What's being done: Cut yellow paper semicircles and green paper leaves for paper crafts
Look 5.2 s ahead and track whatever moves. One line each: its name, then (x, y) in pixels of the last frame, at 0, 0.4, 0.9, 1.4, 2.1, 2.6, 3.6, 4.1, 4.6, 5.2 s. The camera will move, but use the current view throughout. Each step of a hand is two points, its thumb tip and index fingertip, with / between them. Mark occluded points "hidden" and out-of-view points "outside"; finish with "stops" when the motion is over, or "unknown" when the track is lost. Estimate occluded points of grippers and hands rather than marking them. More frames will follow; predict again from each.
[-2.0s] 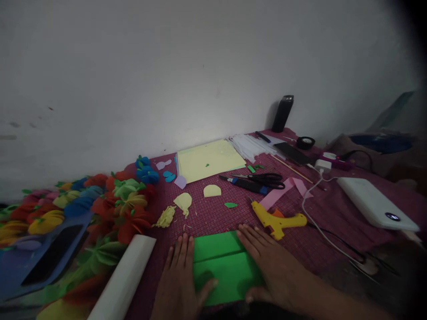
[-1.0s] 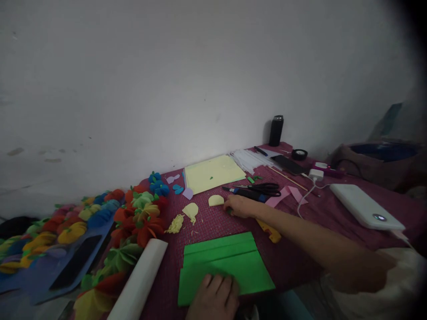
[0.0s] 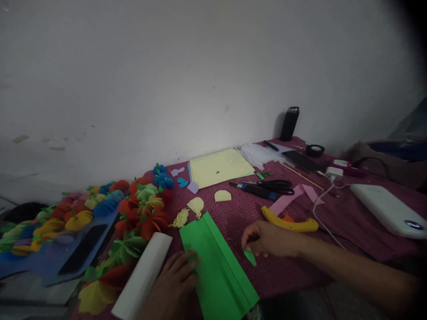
folded green paper sheet: (218, 268) (219, 265) (222, 262) (224, 262) (224, 263) (224, 261) (217, 261) (218, 265) (217, 265) (218, 273)
small green paper leaf: (250, 257) (223, 227) (214, 224) (213, 224) hidden hidden hidden hidden hidden hidden
left hand: (199, 280)/(202, 280) (222, 252)/(224, 239) (218, 254)/(223, 240) (221, 254)/(224, 241) (221, 256)/(224, 241) (222, 255)/(224, 239) (205, 244)/(212, 238) (203, 235)/(211, 224) (203, 237)/(214, 226) (220, 240)/(214, 224)
right hand: (249, 250)/(246, 251) (221, 220)/(222, 222) (214, 223)/(212, 224) (215, 221)/(213, 222) (226, 231)/(214, 229) (226, 227)/(213, 225) (224, 227)/(211, 223) (224, 229)/(212, 223) (229, 230)/(216, 229) (260, 291)/(238, 272)

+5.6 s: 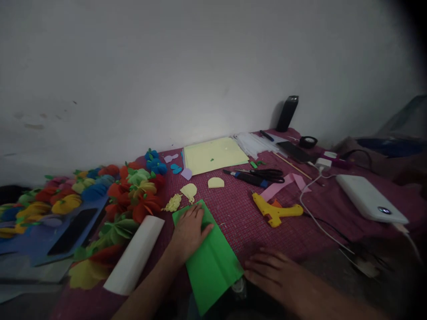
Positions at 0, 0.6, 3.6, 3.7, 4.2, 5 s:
folded green paper sheet: (207, 252) (205, 240) (205, 231) stops
black and blue utility knife: (248, 178) (246, 176) hidden (263, 274) (262, 271) (257, 264)
left hand: (211, 224)/(206, 211) (216, 276)/(228, 258) (213, 265)/(234, 244) (212, 266)/(234, 244) (210, 267)/(233, 242) (206, 269)/(231, 239)
right hand: (268, 293)/(241, 278) (250, 180)/(246, 177) unknown

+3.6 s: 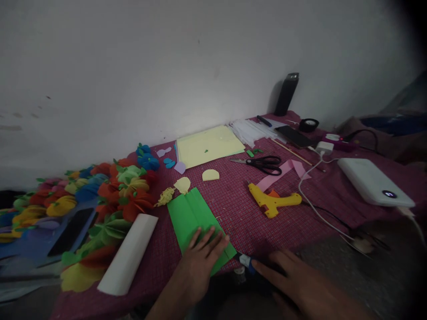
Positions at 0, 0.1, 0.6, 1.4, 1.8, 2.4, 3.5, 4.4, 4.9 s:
folded green paper sheet: (199, 227) (199, 226) (199, 226) (199, 226) (198, 225) (199, 226) (200, 238) stops
black and blue utility knife: hidden (258, 268) (257, 265) (252, 257) (250, 255) (249, 253) (244, 255) (244, 249) (237, 244)
left hand: (208, 260)/(229, 239) (208, 261)/(229, 238) (206, 262)/(228, 237) (201, 264)/(225, 234) (201, 263)/(224, 232) (201, 261)/(224, 234) (211, 244)/(217, 222) (210, 244)/(215, 218) unknown

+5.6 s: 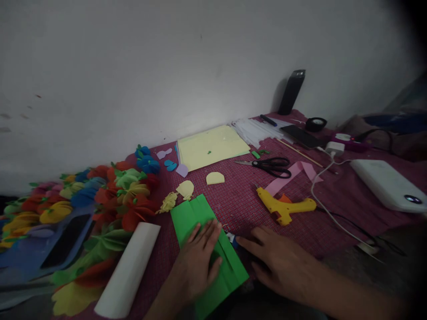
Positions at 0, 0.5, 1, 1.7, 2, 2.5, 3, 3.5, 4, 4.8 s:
black and blue utility knife: (246, 250) (248, 247) (245, 246) (243, 241) (237, 237) (242, 237) (241, 235) (235, 230) (234, 228) (233, 224)
left hand: (219, 257)/(222, 226) (211, 239)/(214, 214) (209, 237)/(215, 212) (208, 237)/(215, 212) (208, 237)/(215, 212) (206, 231)/(211, 208) (203, 223)/(208, 202) (202, 224)/(207, 201) (202, 223)/(207, 201) (199, 220)/(203, 197)
right hand: (259, 261)/(236, 240) (263, 261)/(240, 239) (259, 258)/(237, 237) (257, 250)/(235, 232) (248, 246)/(229, 228) (254, 244)/(234, 227) (253, 242)/(233, 226) (246, 237)/(227, 222) (244, 235)/(226, 220) (241, 231)/(225, 217)

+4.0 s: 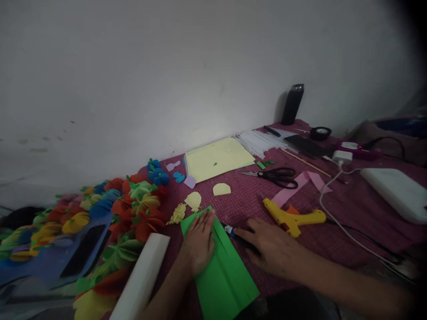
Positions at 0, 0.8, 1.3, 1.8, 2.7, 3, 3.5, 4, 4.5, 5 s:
black and blue utility knife: (242, 240) (240, 236) (235, 233) (237, 231) (236, 226) (241, 230) (262, 238) (280, 246) (279, 250) (285, 254)
left hand: (210, 235)/(215, 212) (207, 232)/(211, 208) (207, 234)/(211, 209) (208, 233)/(211, 208) (208, 233)/(210, 208) (207, 233)/(211, 208) (220, 239)/(230, 233) (217, 246)/(233, 234) (228, 253)/(239, 247) (228, 258)/(241, 248)
right hand: (253, 248)/(234, 232) (249, 243)/(233, 229) (241, 239)/(229, 227) (246, 238)/(231, 224) (245, 234)/(231, 221) (250, 239)/(236, 225) (275, 251)/(256, 230) (298, 264)/(273, 234) (295, 268)/(271, 239) (304, 270)/(276, 242)

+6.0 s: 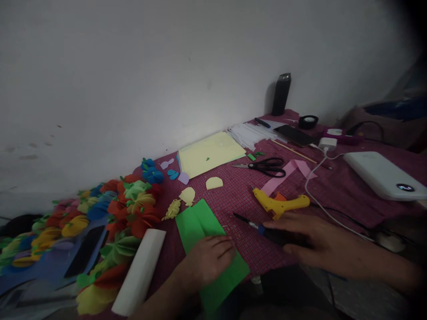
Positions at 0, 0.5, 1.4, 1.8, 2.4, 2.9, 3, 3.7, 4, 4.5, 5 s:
black and blue utility knife: (271, 233) (258, 253) (225, 224) (222, 219) (220, 215) (219, 214) (218, 213) (218, 212) (219, 213) (224, 209) (234, 188)
left hand: (231, 258)/(238, 252) (217, 243)/(227, 237) (196, 222)/(200, 198) (197, 223)/(201, 201) (198, 223)/(201, 203) (198, 223)/(201, 204) (198, 223)/(201, 203) (197, 223)/(201, 203) (197, 223)/(201, 203) (197, 222)/(201, 203) (192, 214)/(198, 204)
right hand: (289, 247)/(264, 225) (274, 263)/(249, 246) (232, 229)/(221, 219) (227, 226)/(219, 215) (224, 221)/(215, 209) (223, 219)/(213, 208) (223, 219)/(213, 208) (223, 217)/(214, 208) (223, 217)/(215, 208) (235, 218)/(224, 206) (237, 197)/(237, 191)

